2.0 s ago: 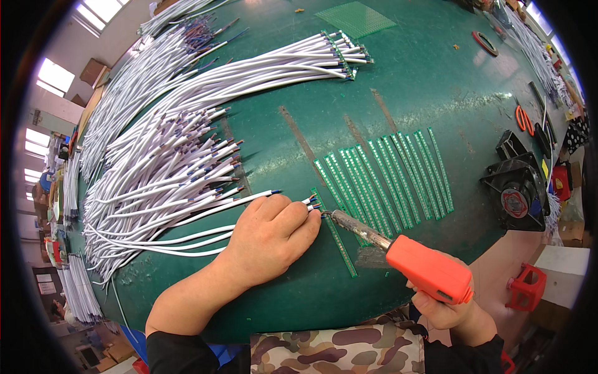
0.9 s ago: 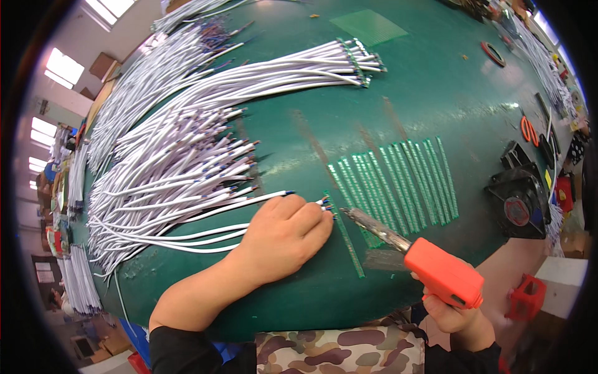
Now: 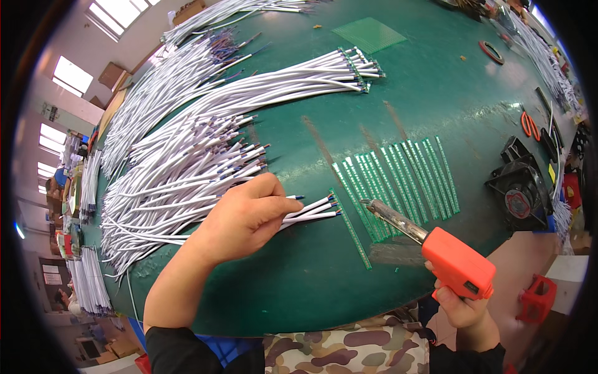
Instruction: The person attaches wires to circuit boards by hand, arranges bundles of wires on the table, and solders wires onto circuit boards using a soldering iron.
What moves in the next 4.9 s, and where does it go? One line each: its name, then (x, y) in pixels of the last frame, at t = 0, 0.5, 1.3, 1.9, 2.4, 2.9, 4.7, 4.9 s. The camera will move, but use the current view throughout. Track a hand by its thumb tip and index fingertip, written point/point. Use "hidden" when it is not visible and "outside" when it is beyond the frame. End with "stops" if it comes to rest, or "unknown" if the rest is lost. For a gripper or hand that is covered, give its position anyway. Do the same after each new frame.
white cable: hidden hidden (147, 200) (164, 217) (222, 273) (231, 254) (232, 249) (230, 248)
left hand: (278, 213)/(298, 196) (266, 207)/(271, 196) (155, 205)/(148, 198) (241, 198)/(255, 180) (313, 234)/(319, 213) (320, 234)/(337, 223) (325, 232)/(338, 221) (325, 231)/(338, 220)
right hand: (435, 295)/(441, 267) (437, 294)/(442, 268) (447, 289)/(455, 254) (440, 296)/(447, 265) (434, 298)/(441, 272) (426, 302)/(433, 268) (421, 302)/(429, 270) (426, 302)/(435, 267)

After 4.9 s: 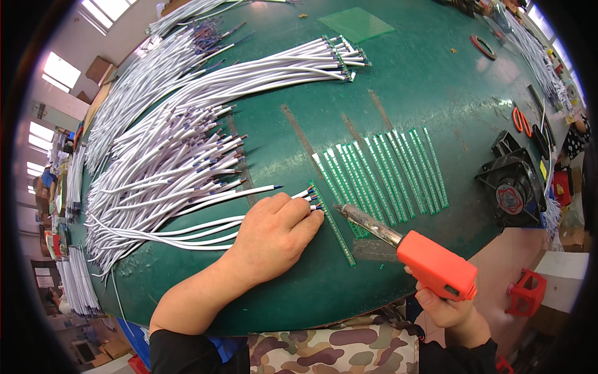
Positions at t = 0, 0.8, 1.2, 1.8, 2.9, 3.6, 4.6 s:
orange soldering gun: (424, 257) (433, 252) (434, 257) (428, 261) (416, 264) (420, 269) (431, 262)
white cable: hidden (152, 189) (167, 227) (209, 237) (210, 250) (208, 249) (209, 255)
left hand: (304, 227)/(318, 216) (191, 199)/(189, 193) (226, 217)/(242, 204) (311, 234)/(316, 218) (308, 239)/(322, 223) (310, 237)/(323, 223) (182, 192)/(181, 188)
right hand: (413, 300)/(422, 264) (429, 292)/(433, 260) (425, 295)/(431, 264) (418, 299)/(426, 266) (409, 302)/(413, 272) (410, 304)/(422, 271) (427, 300)/(428, 274)

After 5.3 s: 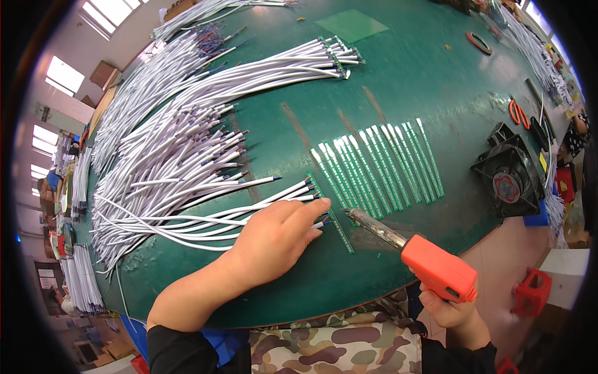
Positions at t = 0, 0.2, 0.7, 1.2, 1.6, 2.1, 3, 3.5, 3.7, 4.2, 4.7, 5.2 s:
orange soldering gun: (426, 260) (425, 260) (418, 263) (416, 266) (409, 270) (424, 268) (416, 265) (423, 266) (428, 263) (436, 255) (437, 264) (433, 271)
white cable: (206, 247) (212, 240) (216, 240) (216, 241) (214, 242) (210, 245) (209, 244) (208, 243) (209, 245) (205, 249) stops
white cable: hidden hidden hidden hidden hidden hidden hidden hidden hidden (157, 180) (191, 228) (207, 254)
right hand: (416, 300)/(430, 262) (415, 301)/(428, 264) (409, 301)/(418, 263) (406, 299)/(418, 262) (404, 299)/(417, 261) (422, 299)/(430, 276) (407, 298)/(420, 261) (413, 301)/(425, 266) (420, 298)/(423, 274) (434, 290)/(438, 262) (426, 302)/(434, 275) (420, 308)/(439, 272)

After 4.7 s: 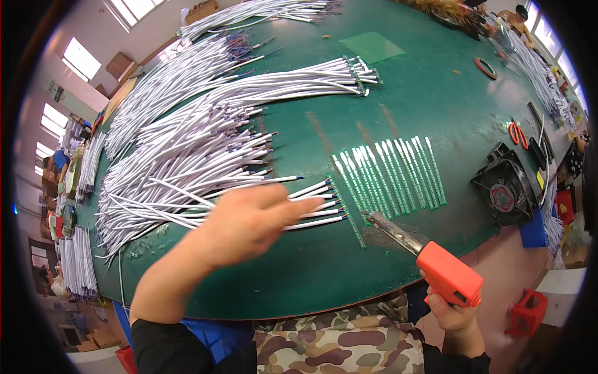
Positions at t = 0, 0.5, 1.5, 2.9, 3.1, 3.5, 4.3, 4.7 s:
orange soldering gun: (437, 265) (434, 269) (427, 270) (427, 275) (425, 274) (437, 268) (441, 269) (438, 275)
white cable: (224, 209) (231, 232) (245, 221) stops
left hand: (285, 221)/(318, 202) (328, 233)/(343, 216) (327, 237)/(343, 225) (326, 238)/(342, 224) (327, 238)/(342, 224) (323, 229)/(333, 216) (321, 231)/(348, 219) (334, 239)/(337, 214)
right hand: (427, 300)/(435, 274) (422, 304)/(439, 270) (416, 303)/(431, 269) (416, 303)/(428, 273) (423, 295)/(428, 284) (434, 294)/(435, 276) (430, 303)/(438, 276) (426, 307)/(441, 275)

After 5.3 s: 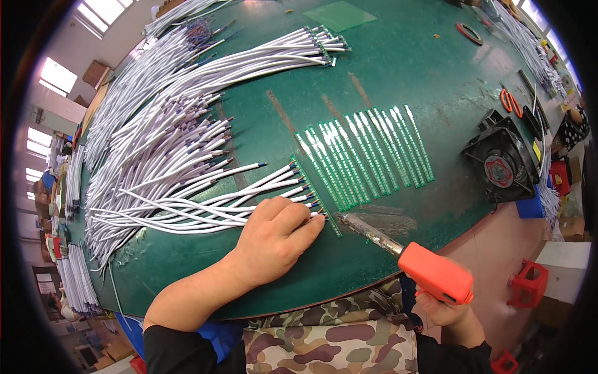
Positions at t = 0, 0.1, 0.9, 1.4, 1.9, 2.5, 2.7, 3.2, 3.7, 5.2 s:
orange soldering gun: (422, 266) (420, 266) (409, 269) (421, 271) (429, 264) (427, 263) (429, 264) (430, 271) (426, 273) (413, 279)
white cable: hidden hidden hidden hidden hidden (167, 172) (189, 211) (208, 235) (214, 234) (218, 228)
left hand: (307, 235)/(317, 220) (307, 232)/(321, 219) (305, 231)/(322, 218) (307, 231)/(322, 217) (308, 233)/(321, 219) (204, 164)/(205, 157) (264, 208)/(291, 197) (309, 231)/(321, 215) (314, 232)/(325, 216) (311, 241)/(325, 226)
right hand: (412, 300)/(426, 263) (410, 301)/(425, 265) (404, 299)/(419, 261) (417, 295)/(426, 266) (425, 291)/(427, 281) (419, 294)/(429, 269) (417, 295)/(433, 262) (422, 295)/(428, 286) (420, 297)/(426, 288) (408, 306)/(422, 269)

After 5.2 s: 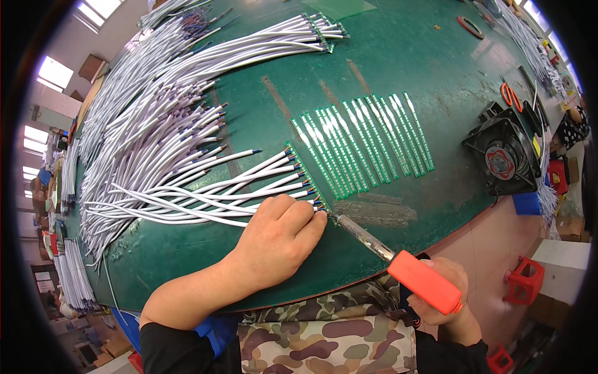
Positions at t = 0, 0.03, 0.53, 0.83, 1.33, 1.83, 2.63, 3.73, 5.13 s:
orange soldering gun: (412, 272) (412, 272) (421, 274) (420, 269) (425, 261) (427, 260) (431, 271) (417, 278) (430, 263)
white cable: hidden hidden hidden hidden (156, 171) (151, 180) (213, 221) (219, 218) (228, 222)
left hand: (307, 231)/(321, 216) (306, 231)/(321, 216) (307, 231)/(322, 216) (308, 234)/(322, 214) (194, 169)/(194, 162) (192, 167)/(202, 151) (302, 239)/(321, 227) (308, 240)/(325, 225) (239, 166)/(243, 153)
right hand: (407, 300)/(422, 261) (407, 300)/(423, 262) (412, 300)/(429, 262) (419, 292)/(424, 269) (420, 287)/(423, 275) (420, 293)/(431, 264) (423, 294)/(428, 287) (411, 301)/(426, 266) (423, 289)/(432, 269)

